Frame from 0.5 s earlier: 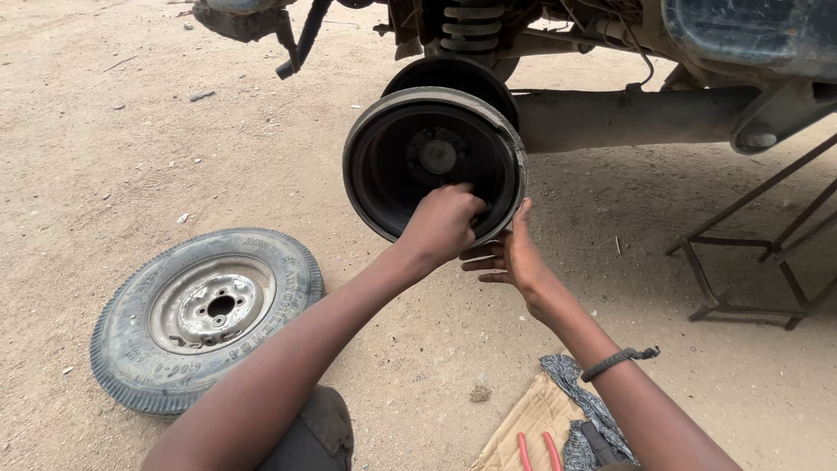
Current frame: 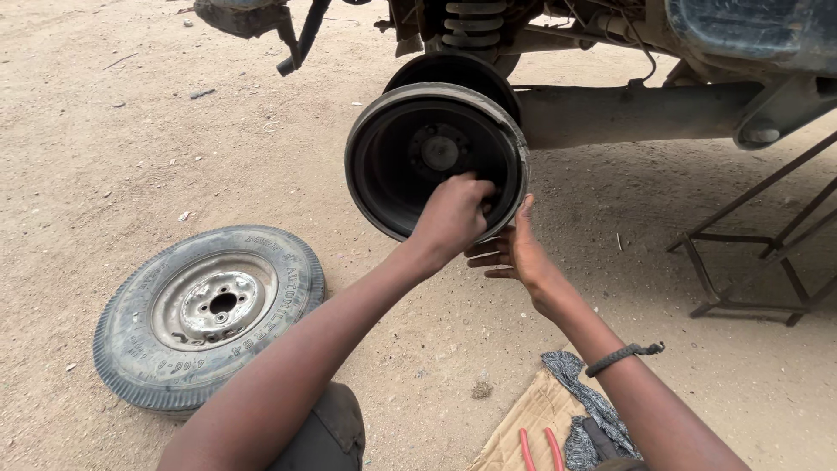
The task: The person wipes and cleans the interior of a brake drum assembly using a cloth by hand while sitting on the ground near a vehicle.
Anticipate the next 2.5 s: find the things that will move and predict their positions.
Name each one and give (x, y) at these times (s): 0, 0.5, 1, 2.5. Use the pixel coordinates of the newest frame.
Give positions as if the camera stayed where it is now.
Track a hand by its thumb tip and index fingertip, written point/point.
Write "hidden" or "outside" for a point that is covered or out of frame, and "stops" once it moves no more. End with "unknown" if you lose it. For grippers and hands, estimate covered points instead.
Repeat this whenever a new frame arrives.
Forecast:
left hand: (474, 205)/(492, 193) (470, 208)/(478, 202) (438, 213)/(443, 221) (465, 220)/(463, 226)

